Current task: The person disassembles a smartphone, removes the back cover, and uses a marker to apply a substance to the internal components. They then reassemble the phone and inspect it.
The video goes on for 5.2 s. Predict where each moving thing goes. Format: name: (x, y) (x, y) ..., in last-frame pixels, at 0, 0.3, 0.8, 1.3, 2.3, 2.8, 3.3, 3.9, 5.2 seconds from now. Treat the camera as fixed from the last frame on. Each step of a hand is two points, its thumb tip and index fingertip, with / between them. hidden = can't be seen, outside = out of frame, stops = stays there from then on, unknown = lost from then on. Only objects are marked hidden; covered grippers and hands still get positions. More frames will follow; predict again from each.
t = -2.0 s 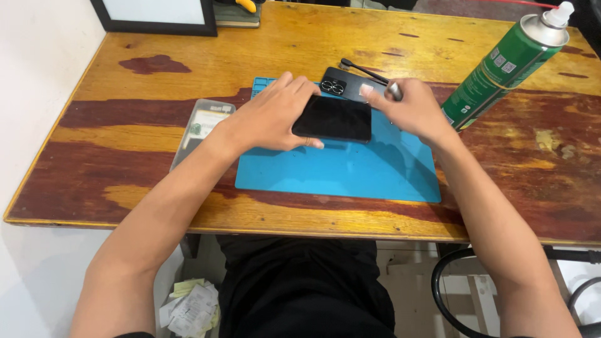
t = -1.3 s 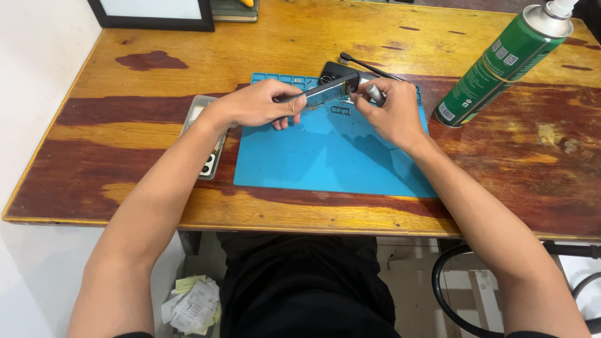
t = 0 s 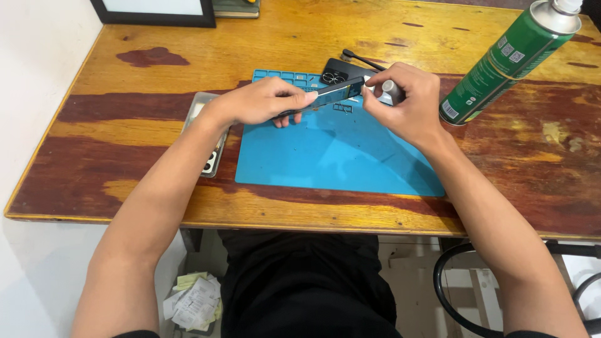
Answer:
black smartphone without back cover: (324, 98) (324, 97) (324, 95) (325, 94) (320, 64) (324, 67) (322, 69) (305, 72) (303, 87)
silver precision screwdriver: (391, 90) (381, 94) (375, 96) (375, 92) (352, 123) (349, 124) (344, 122) (347, 132) (375, 69)
left hand: (314, 96)/(300, 121) (314, 97)/(300, 122) (312, 93)/(301, 119) (312, 93)/(305, 116) (305, 63)/(325, 94) (318, 77)/(326, 91) (321, 84)/(325, 76) (300, 62)/(302, 93) (295, 65)/(307, 94)
right hand: (365, 88)/(370, 83) (353, 92)/(363, 87) (355, 89)/(361, 84) (353, 88)/(360, 86) (333, 124)/(329, 111) (326, 124)/(324, 116) (332, 126)/(329, 118) (341, 140)/(339, 133) (368, 72)/(372, 63)

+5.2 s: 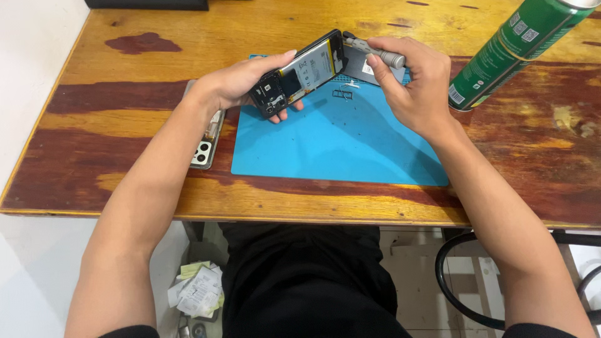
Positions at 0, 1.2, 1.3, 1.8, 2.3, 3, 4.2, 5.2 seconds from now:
silver precision screwdriver: (377, 54) (376, 54) (375, 54) (373, 57) (373, 53) (363, 53) (380, 51) (381, 55)
right hand: (369, 57)/(374, 46) (370, 57)/(374, 45) (370, 57)/(374, 46) (369, 62)/(368, 51) (370, 61)/(366, 46) (375, 59)/(359, 55) (379, 49)/(391, 34) (378, 48)/(385, 48)

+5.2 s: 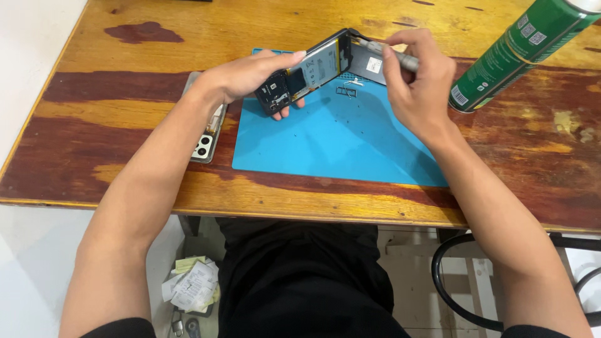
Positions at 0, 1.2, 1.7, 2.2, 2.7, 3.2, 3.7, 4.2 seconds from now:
black smartphone without back cover: (305, 72) (313, 72) (314, 66) (292, 64) (290, 71) (294, 75) stops
silver precision screwdriver: (389, 54) (374, 96) (389, 67) (407, 51) (377, 75) (372, 75) (371, 75) (378, 67)
left hand: (301, 52)/(308, 86) (303, 98)/(308, 58) (307, 85)/(313, 56) (287, 46)/(296, 71) (287, 50)/(292, 80) (292, 54)/(295, 88) stops
right hand: (386, 47)/(393, 48) (373, 108)/(353, 85) (384, 73)/(371, 59) (389, 49)/(392, 46) (369, 73)/(369, 61) (364, 75)/(364, 62) (362, 73)/(366, 63) (374, 60)/(375, 57)

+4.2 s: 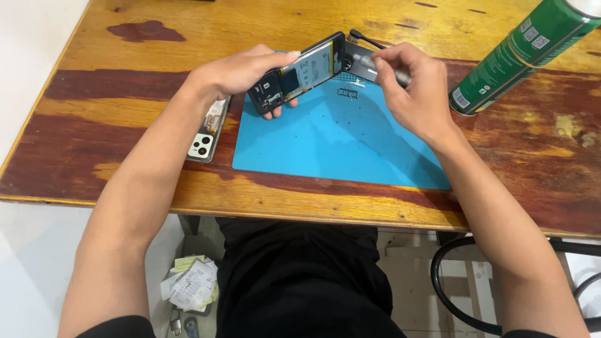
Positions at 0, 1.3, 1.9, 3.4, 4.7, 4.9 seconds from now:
black smartphone without back cover: (298, 73) (309, 63) (307, 68) (307, 80) (324, 80) (324, 86)
silver precision screwdriver: (381, 69) (401, 54) (396, 58) (390, 60) (411, 63) (388, 86)
left hand: (296, 54)/(301, 85) (297, 41)/(319, 76) (300, 47)/(315, 79) (304, 57)/(312, 90) (309, 101)/(321, 58) (311, 106)/(325, 55)
right hand: (378, 61)/(378, 59) (396, 47)/(410, 57) (388, 50)/(405, 60) (387, 53)/(396, 36) (407, 65)/(399, 31) (380, 93)/(365, 54)

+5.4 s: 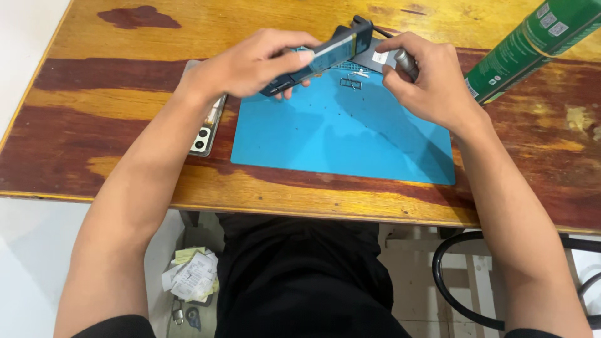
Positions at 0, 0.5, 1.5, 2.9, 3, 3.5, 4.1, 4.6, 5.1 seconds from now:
black smartphone without back cover: (319, 59) (324, 67) (301, 60) stops
silver precision screwdriver: (406, 64) (406, 58) (387, 54) (387, 44) (386, 45) (385, 48) (376, 55) (383, 52) (385, 59)
left hand: (308, 60)/(327, 55) (312, 52)/(337, 65) (290, 37)/(305, 68) (290, 36)/(306, 67) (291, 36)/(306, 68) (294, 40)/(304, 74) (289, 33)/(305, 68) (292, 37)/(302, 72) (295, 39)/(304, 74)
right hand: (386, 68)/(382, 50) (382, 48)/(384, 46) (373, 62)/(382, 48) (386, 48)/(396, 42) (384, 49)/(394, 42) (378, 51)/(394, 43) (372, 63)/(371, 50) (394, 40)/(370, 43) (372, 57)/(387, 28)

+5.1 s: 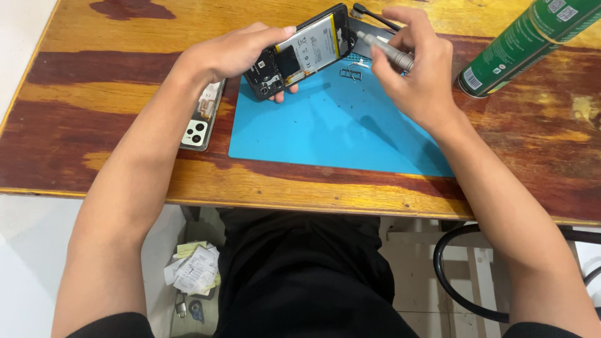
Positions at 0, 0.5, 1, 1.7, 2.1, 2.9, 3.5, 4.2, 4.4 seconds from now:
right hand: (373, 47)/(389, 16) (373, 56)/(392, 17) (360, 58)/(378, 26) (370, 56)/(372, 24) (366, 61)/(369, 31) (369, 49)/(375, 23) (357, 65)/(375, 30) (369, 59)/(380, 28) (377, 47)/(390, 20)

